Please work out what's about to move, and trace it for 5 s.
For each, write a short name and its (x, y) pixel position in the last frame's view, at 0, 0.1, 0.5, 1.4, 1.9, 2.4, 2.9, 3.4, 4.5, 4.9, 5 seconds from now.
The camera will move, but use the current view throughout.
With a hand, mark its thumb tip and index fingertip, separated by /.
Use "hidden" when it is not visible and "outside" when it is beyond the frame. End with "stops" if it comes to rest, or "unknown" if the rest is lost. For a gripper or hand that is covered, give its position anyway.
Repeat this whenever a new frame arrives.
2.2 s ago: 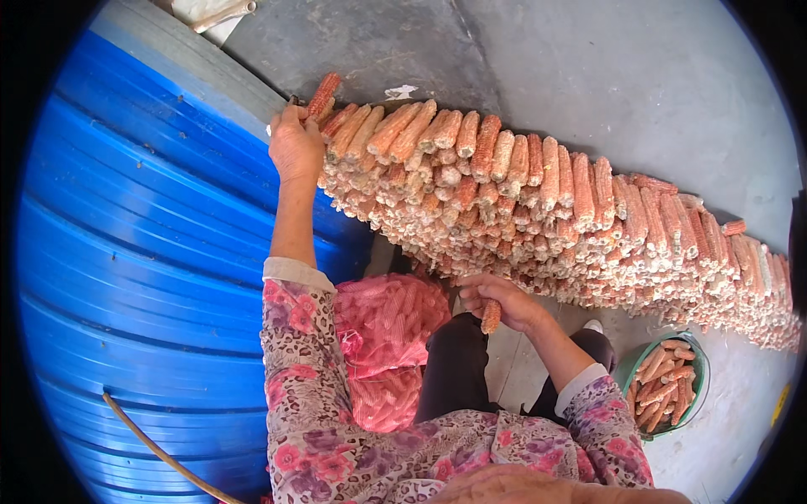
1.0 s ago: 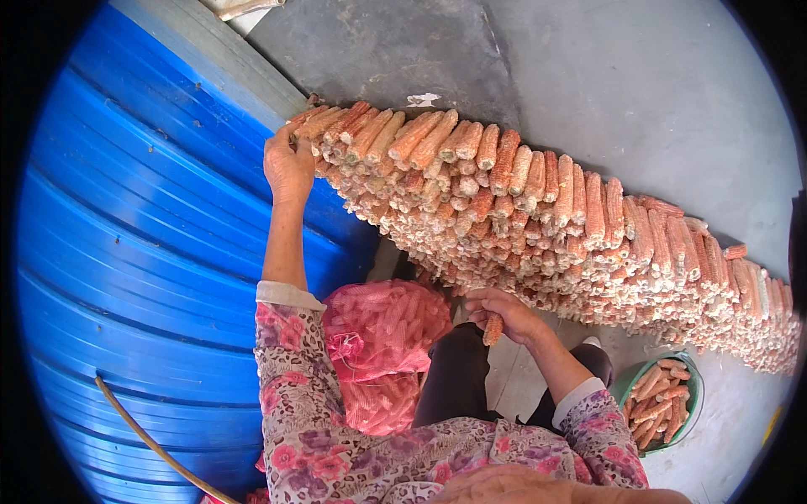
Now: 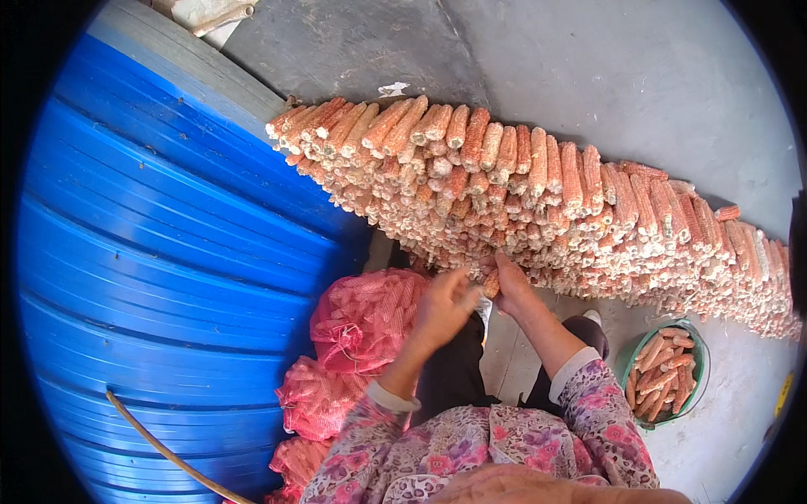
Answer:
short orange corn cob: (490, 285) (488, 287) (422, 255) (349, 104) (368, 116) hidden hidden hidden hidden hidden hidden
left hand: (471, 288)/(462, 267) (489, 303)/(479, 278) (416, 257)/(414, 236) (358, 108)/(347, 101) (364, 120)/(365, 112) (364, 111)/(363, 102) (457, 324)/(447, 307) (465, 320)/(458, 308) stops
right hand: (497, 251)/(480, 263) (501, 251)/(484, 262) (490, 255)/(477, 267) (483, 258)/(474, 271) (481, 260)/(473, 272) (466, 255)/(462, 269) (656, 382)/(659, 381) (671, 392)/(681, 395) (646, 375)/(666, 390) stops

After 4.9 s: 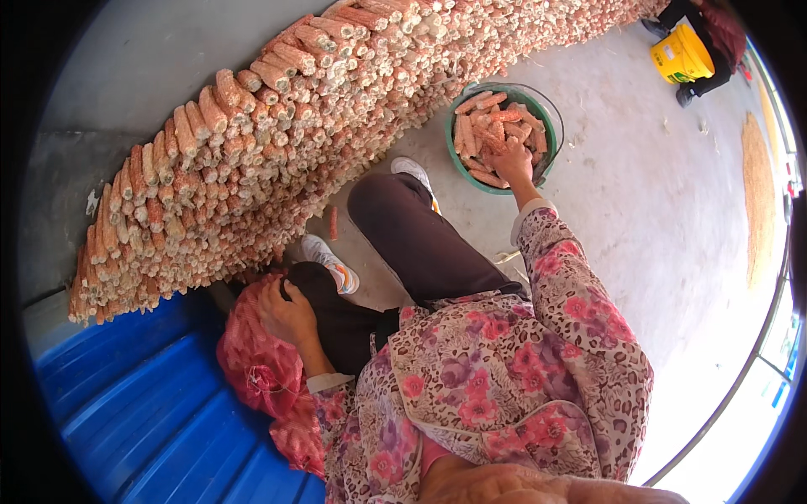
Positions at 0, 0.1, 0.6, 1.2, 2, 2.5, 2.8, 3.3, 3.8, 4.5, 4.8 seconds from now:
reddish corn cob: hidden hidden (558, 119) (369, 249) (402, 270) (378, 348) (375, 284) (363, 318) (356, 292) (277, 32) (264, 61)
orange corn cob: hidden hidden hidden hidden hidden hidden (360, 348) (373, 333) (372, 300) (325, 167) (334, 173)
slender pale corn cob: hidden hidden hidden (348, 312) (369, 342) (391, 365) (391, 361) (392, 356) (386, 323) (340, 202) (348, 214)
left hand: (287, 283)/(278, 282) (287, 284)/(278, 283) (288, 283)/(278, 282) (351, 311)/(343, 294) (350, 350)/(356, 336) (341, 354)/(353, 336) (336, 350)/(348, 336) (356, 336)/(359, 307) (350, 294)/(356, 270) (324, 161)/(335, 148) (342, 168)/(348, 155)
right hand: (489, 157)/(517, 144) (495, 156)/(519, 146) (539, 143)/(520, 119) (376, 299)/(352, 281) (385, 327)/(370, 286) (380, 378)/(355, 348) (385, 331)/(371, 297) (392, 349)/(370, 308) (380, 311)/(365, 291) (285, 59)/(292, 33) (268, 65)/(268, 45)

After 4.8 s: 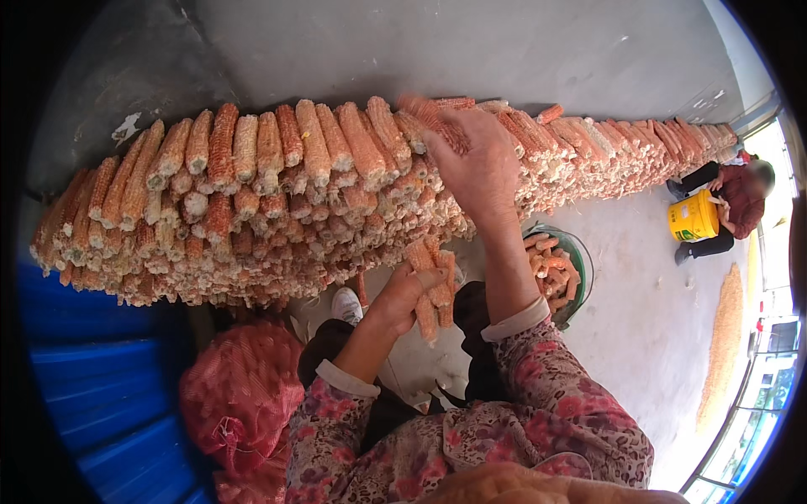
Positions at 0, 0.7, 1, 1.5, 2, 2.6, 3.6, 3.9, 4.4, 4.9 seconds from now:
pale orange corn cob: (446, 285) (459, 272) (474, 260) (493, 185) (418, 123) (397, 129) stops
long orange corn cob: hidden (451, 232) (453, 214) (440, 236) (432, 218) (437, 222) (510, 101) (468, 123) (472, 120) (460, 137)
orange corn cob: (426, 270) (441, 255) (444, 245) (426, 248) (423, 245) (424, 243) (428, 248) (433, 247) (440, 242) (423, 228)
slender pale corn cob: (426, 316) (439, 300) (455, 292) (437, 294) (436, 291) (438, 289) (434, 293) (439, 290) (442, 283) (428, 290)
left hand: (441, 270)/(445, 257) (454, 257)/(464, 237) (455, 247)/(466, 216) (428, 245)/(448, 212) (425, 243)/(441, 213) (427, 242)/(446, 207) (429, 249)/(446, 220) (437, 249)/(451, 221) (439, 240)/(454, 209) (397, 228)/(429, 213)
right hand: (446, 132)/(456, 111) (470, 131)/(473, 114) (480, 202)/(477, 176) (537, 165)/(545, 139) (442, 146)/(448, 130) (471, 144)/(467, 130) (527, 128)/(542, 127) (487, 138)/(493, 133) (498, 137)/(496, 131) (436, 244)/(429, 211)

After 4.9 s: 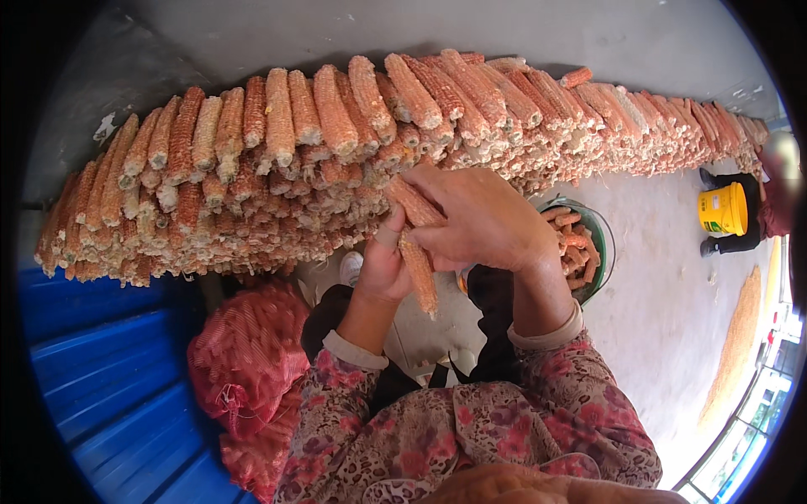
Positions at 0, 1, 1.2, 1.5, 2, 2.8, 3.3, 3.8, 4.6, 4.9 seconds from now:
orange corn cob: (415, 204) (390, 79) (384, 79) (384, 77) (393, 88) (393, 88) hidden hidden hidden hidden
slender pale corn cob: (419, 273) (407, 268) (409, 273) (411, 266) (410, 263) (375, 241) (335, 69) (341, 80) hidden hidden
left hand: (385, 204)/(424, 186) (384, 204)/(429, 191) (386, 208)/(430, 195) (391, 207)/(429, 192) (366, 197)/(406, 176) (364, 262)/(400, 239) (361, 240)/(429, 213) (337, 230)/(411, 208) (323, 213)/(380, 194) (358, 201)/(415, 190)
right hand: (421, 227)/(417, 187) (402, 105)/(399, 71) (397, 105)/(395, 75) (394, 104)/(394, 73) (398, 233)/(397, 214) (403, 306)/(358, 227) (377, 114)/(370, 66) (346, 131)/(334, 75) (464, 107)/(482, 57) (582, 248)/(586, 238)

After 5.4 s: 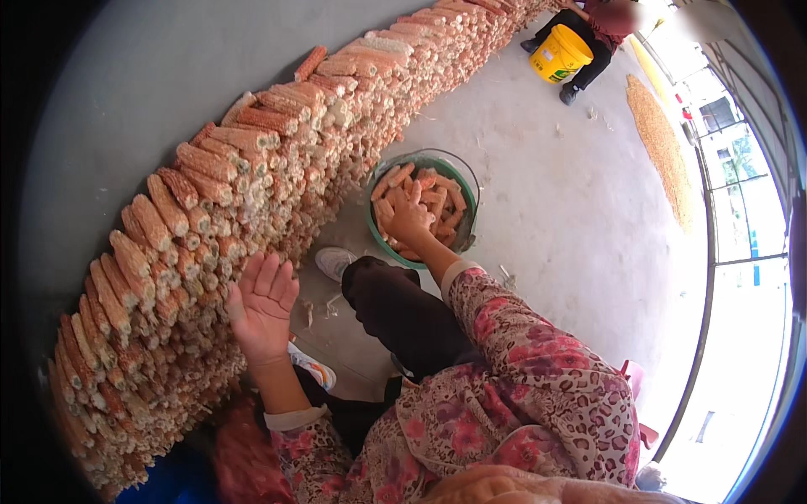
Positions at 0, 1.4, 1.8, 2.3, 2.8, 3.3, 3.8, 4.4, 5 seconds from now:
short pale corn cob: hidden hidden hidden hidden hidden (381, 366) (353, 350) (99, 264) (108, 265)
thick pale orange corn cob: hidden hidden hidden hidden hidden (375, 381) (358, 388) (267, 333) (261, 339)
orange corn cob: hidden hidden hidden hidden hidden (359, 413) (345, 419) (244, 370) (240, 370)
dark red corn cob: hidden hidden hidden hidden hidden (366, 402) (350, 408) (247, 356) (246, 360)
long orange corn cob: hidden hidden hidden hidden hidden (373, 439) (363, 443) (265, 407) (261, 405)
left hand: (229, 285)/(258, 253) (295, 274)/(310, 259) (278, 353)/(301, 301) (323, 348)/(323, 331) (330, 360)/(334, 341) (336, 415)/(341, 385) (330, 425)/(331, 389) (235, 376)/(233, 329) (229, 371)/(229, 330)
right hand: (387, 211)/(400, 196) (429, 217)/(441, 178) (403, 384)/(354, 329) (380, 401)/(359, 388) (367, 380)/(353, 340) (382, 385)/(363, 353) (358, 361)/(338, 331) (119, 260)/(94, 255) (124, 267)/(113, 255)

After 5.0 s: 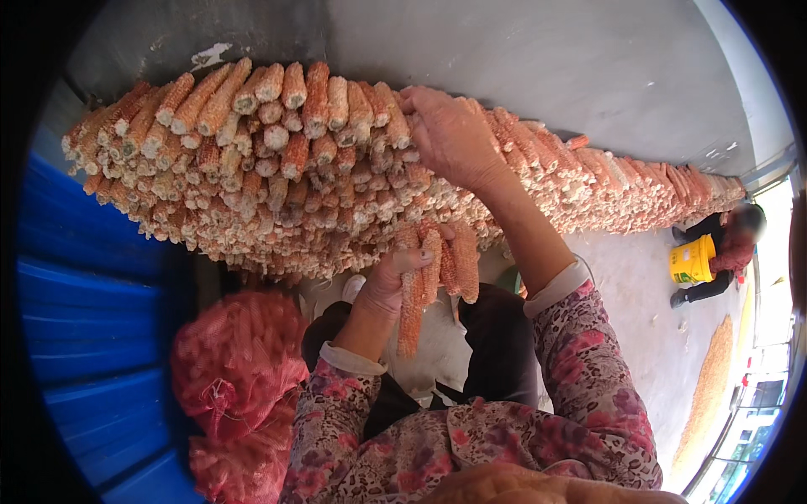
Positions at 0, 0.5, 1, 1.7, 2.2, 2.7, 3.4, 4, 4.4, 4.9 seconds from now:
thick pale orange corn cob: (465, 261) (472, 256) (560, 145) (541, 143) (513, 132) (513, 132) hidden hidden hidden hidden
orange corn cob: (431, 263) (435, 258) (460, 252) (468, 244) (478, 239) (552, 150) (508, 122) (499, 117) (502, 122) hidden
dark red corn cob: (446, 262) (452, 255) (476, 254) (483, 245) (468, 216) (475, 238) (475, 242) (468, 240) (469, 238) (505, 140)
long orange corn cob: (411, 300) (417, 298) (439, 289) (451, 282) (462, 288) (462, 282) (459, 285) (455, 286) (456, 282) (456, 279)
left hand: (427, 255)/(453, 234) (426, 247)/(450, 225) (453, 241)/(478, 224) (459, 235)/(481, 219) (447, 220)/(467, 211) (453, 231)/(474, 222) (460, 237)/(474, 227) (452, 236)/(467, 223) (452, 236)/(463, 216) (448, 231)/(466, 210)
right hand: (423, 120)/(414, 103) (469, 227)/(479, 200) (566, 156)/(581, 135) (514, 135)/(511, 120) (482, 216)/(482, 194) (559, 162)/(566, 148) (506, 140)/(512, 117) (497, 134)/(498, 125) (517, 177)/(513, 163) (514, 163)/(511, 135)

